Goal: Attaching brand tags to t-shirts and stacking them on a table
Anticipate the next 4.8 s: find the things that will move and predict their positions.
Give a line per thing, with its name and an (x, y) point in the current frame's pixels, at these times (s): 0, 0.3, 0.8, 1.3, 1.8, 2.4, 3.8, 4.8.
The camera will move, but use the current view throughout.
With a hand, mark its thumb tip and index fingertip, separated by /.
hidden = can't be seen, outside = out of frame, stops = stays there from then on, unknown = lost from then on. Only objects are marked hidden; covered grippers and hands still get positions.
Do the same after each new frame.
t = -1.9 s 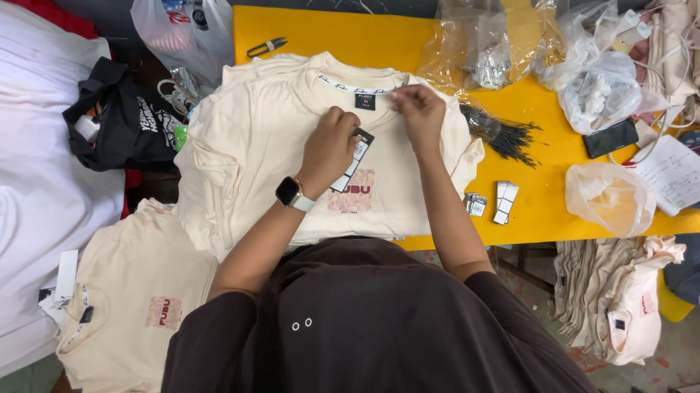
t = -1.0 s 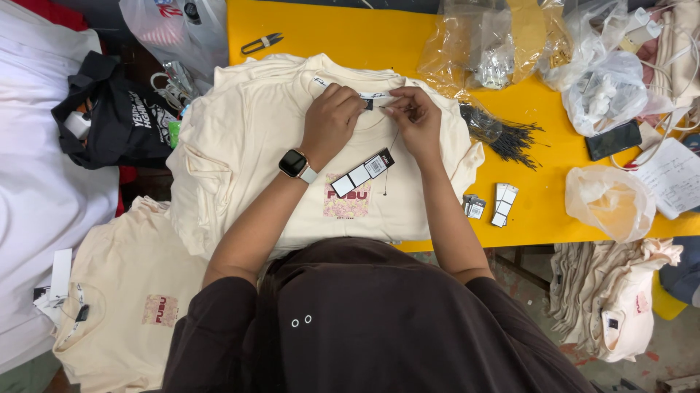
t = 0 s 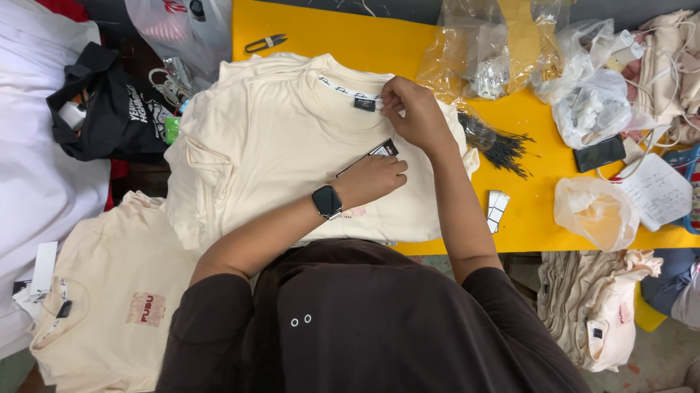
cream FUBU t-shirt: (319, 162) (319, 162) (319, 162) (319, 162) (319, 162) (319, 162) (239, 258) (96, 370)
black and white hang tag set: (372, 156) (372, 156) (366, 134) (348, 147) (347, 148) (350, 159) hidden outside
black tag string: (390, 131) (385, 127) (365, 117) (351, 102) (350, 104) (346, 121) hidden hidden
left hand: (395, 175)/(394, 183) (401, 167)/(402, 175) (379, 147)/(381, 147) (347, 109)/(351, 108) (346, 110)/(350, 109) (300, 141)/(293, 146) (130, 356)/(122, 364) outside
right hand: (383, 113)/(385, 99) (378, 110)/(371, 95) (341, 98)/(340, 95) (358, 101)/(357, 100) (357, 99)/(353, 100) (453, 139)/(466, 130) unknown

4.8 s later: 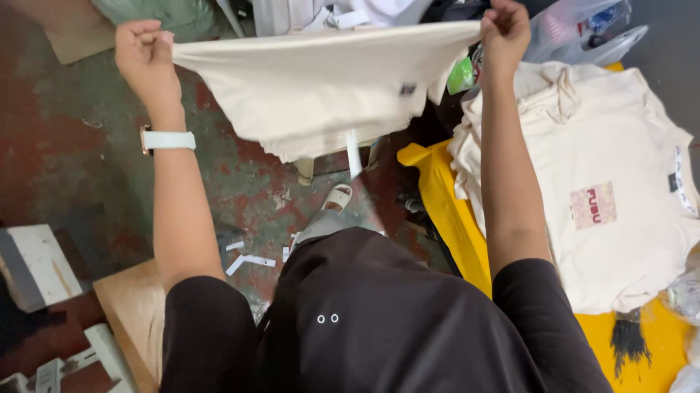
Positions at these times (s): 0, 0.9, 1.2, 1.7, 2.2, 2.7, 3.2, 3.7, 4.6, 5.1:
small FUBU barcode tag: hidden hidden (664, 346) (606, 358) outside outside outside outside outside (681, 246)
long black and white hang tag: hidden hidden (558, 362) (558, 362) (571, 368) (554, 367) (622, 342) (671, 298) (634, 260) (633, 211)
black tag string: hidden hidden hidden hidden hidden hidden (613, 368) outside (697, 268) (649, 229)
left hand: (163, 37)/(158, 32) (418, 174)/(422, 170) (556, 269)/(559, 266) (580, 349)/(577, 344) (601, 345)/(606, 341) (604, 353)/(605, 348) (670, 347)/(690, 347) outside (667, 257)/(692, 255) (649, 225)/(660, 229)
right hand: (485, 26)/(492, 8) (437, 202)/(433, 204) (503, 295)/(500, 289) (550, 343)/(560, 352) (603, 367)/(603, 365) (593, 378)/(596, 379) (614, 377)/(626, 378) outside (698, 269)/outside (630, 234)/(655, 226)

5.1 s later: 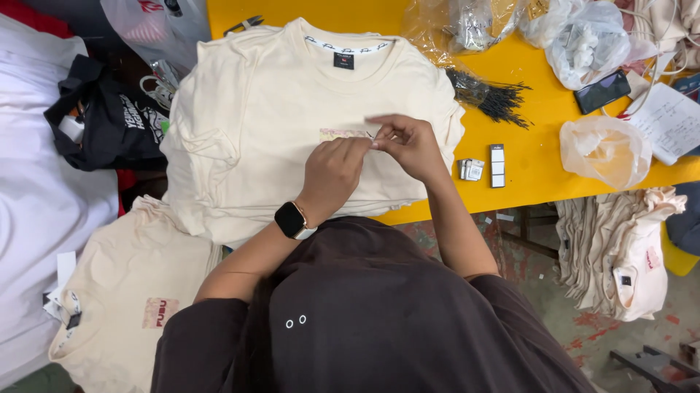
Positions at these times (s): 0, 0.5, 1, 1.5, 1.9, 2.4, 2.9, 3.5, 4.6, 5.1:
small FUBU barcode tag: (392, 133) (374, 127) (358, 122) (358, 122) (358, 122) (358, 122) (357, 110) (338, 80) (334, 79) hidden
long black and white hang tag: (348, 136) (296, 113) (335, 134) (335, 134) (335, 134) (334, 133) (334, 132) (325, 106) (324, 103) (320, 107)
black tag string: (370, 138) (346, 151) (369, 98) (366, 89) (367, 86) (351, 70) (356, 63) (331, 66) (324, 69) (326, 68)
left hand: (362, 147)/(369, 141) (346, 124)/(352, 128) (337, 65)/(338, 65) (340, 56)/(339, 62) (350, 78)/(349, 79) (375, 125)/(381, 129) (366, 100)/(364, 94) (331, 75)/(312, 61) (324, 72)/(316, 65) (322, 68)/(316, 62)
right hand: (372, 145)/(371, 119) (363, 99)/(359, 99) (365, 65)/(361, 56) (353, 63)/(353, 48) (357, 64)/(359, 47) (330, 51)/(330, 45) (331, 42)/(326, 38) (331, 59)/(329, 53) (324, 61)/(322, 56) (322, 53)/(317, 53)

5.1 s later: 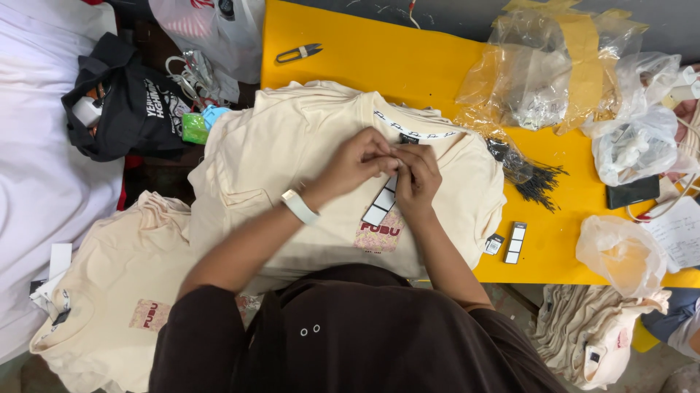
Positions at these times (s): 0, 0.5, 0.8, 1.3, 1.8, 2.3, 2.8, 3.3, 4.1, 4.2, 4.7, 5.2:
cream FUBU t-shirt: (350, 194) (350, 194) (350, 194) (350, 194) (350, 194) (350, 194) (350, 194) (350, 194) (350, 194) (350, 194) (367, 176) (405, 206)
long black and white hang tag: (382, 203) (389, 178) (397, 179) (401, 177) (400, 176) (400, 177) (399, 177) (401, 178) (399, 190) (399, 190) (399, 190) hidden
black thread snips: (299, 52) (303, 52) (350, 15) (399, 110) (399, 114) (401, 109) (399, 110) (403, 110) (300, 56) (305, 61) hidden hidden
black tag string: (396, 162) (418, 149) (421, 160) (421, 157) (421, 156) (420, 157) (420, 157) (421, 158) (400, 152) (400, 152) (400, 152) hidden
left hand: (389, 152)/(385, 145) (301, 66)/(291, 36) (349, 35)/(350, 13) (392, 116)/(395, 103) (392, 118)/(391, 107) (391, 114)/(396, 104) (391, 117)/(391, 107) (394, 115)/(389, 105) (300, 55)/(301, 32) (289, 79)/(294, 65) (243, 231)/(228, 232) (213, 277)/(191, 256)
right hand: (401, 156)/(394, 151) (400, 137)/(409, 124) (418, 122)/(413, 126) (418, 119)/(413, 127) (418, 117)/(413, 125) (417, 118)/(414, 127) (417, 117)/(411, 125) (417, 118)/(414, 128) (399, 207)/(400, 193) (445, 239)/(453, 226) (479, 272)/(486, 288) (588, 255)/(594, 258)

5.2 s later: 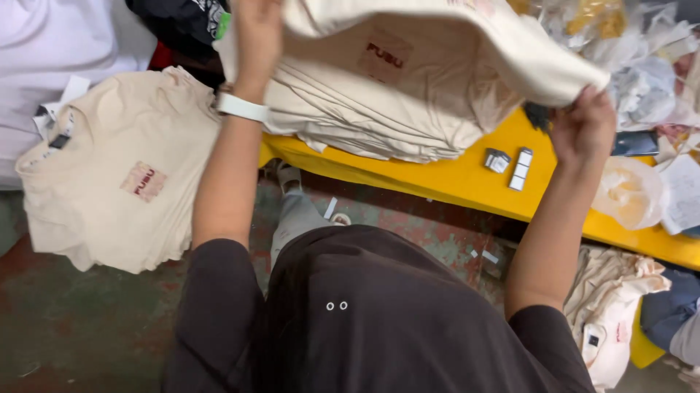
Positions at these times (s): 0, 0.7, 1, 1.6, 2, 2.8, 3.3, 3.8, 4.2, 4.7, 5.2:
cream FUBU t-shirt: (437, 22) (254, 115) (293, 294) (114, 254) (26, 200) (119, 203) (106, 209) (129, 194) (133, 172) stops
long black and white hang tag: hidden hidden hidden (208, 263) (164, 229) (68, 157) stops
left hand: outside (156, 242)/(158, 229) (188, 346)/(173, 341) outside (21, 328)/(27, 327) (77, 258)/(69, 253) (52, 378)/(46, 378) (138, 263)/(129, 268) (167, 263)/(168, 268) (377, 203)/(384, 195) (472, 205)/(469, 203)
right hand: (600, 94)/(606, 95) (416, 90)/(414, 75) (348, 194)/(344, 191) (178, 66)/(159, 49) (183, 83)/(166, 89) (306, 204)/(306, 199) (313, 193)/(313, 188) (315, 203)/(316, 198) (326, 230)/(319, 227) (459, 191)/(464, 189) (493, 176)/(504, 172)

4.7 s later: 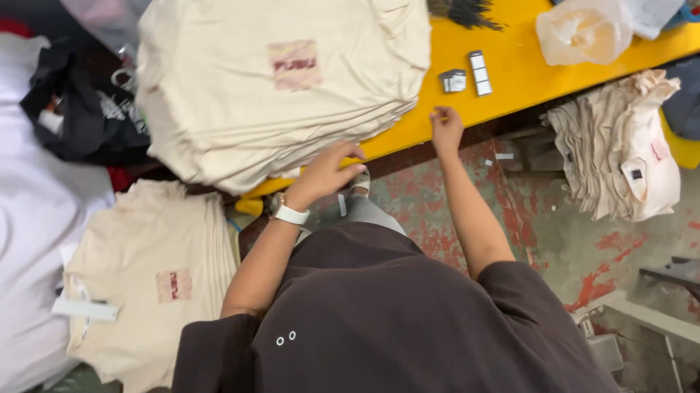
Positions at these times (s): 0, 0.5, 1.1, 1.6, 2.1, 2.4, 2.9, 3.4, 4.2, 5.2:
small FUBU barcode tag: (454, 81) (454, 75) (457, 67) (484, 50) (479, 3) outside outside outside outside outside
long black and white hang tag: (480, 73) (480, 73) (477, 70) (488, 57) (465, 39) (462, 34) (454, 29) (445, 24) (332, 3) (317, 22)
black tag string: hidden hidden hidden hidden (494, 28) (507, 9) outside outside outside outside
left hand: (360, 175)/(362, 164) (446, 119)/(443, 118) (450, 73)/(448, 66) (475, 56)/(471, 52) (469, 13)/outside (464, 9)/outside outside (442, 6)/outside (332, 3)/outside outside
right hand: (431, 112)/(434, 107) (453, 76)/(460, 66) (473, 59)/(476, 42) (494, 35)/(495, 29) (501, 27)/(505, 24) (515, 5)/(517, 2) outside outside outside outside

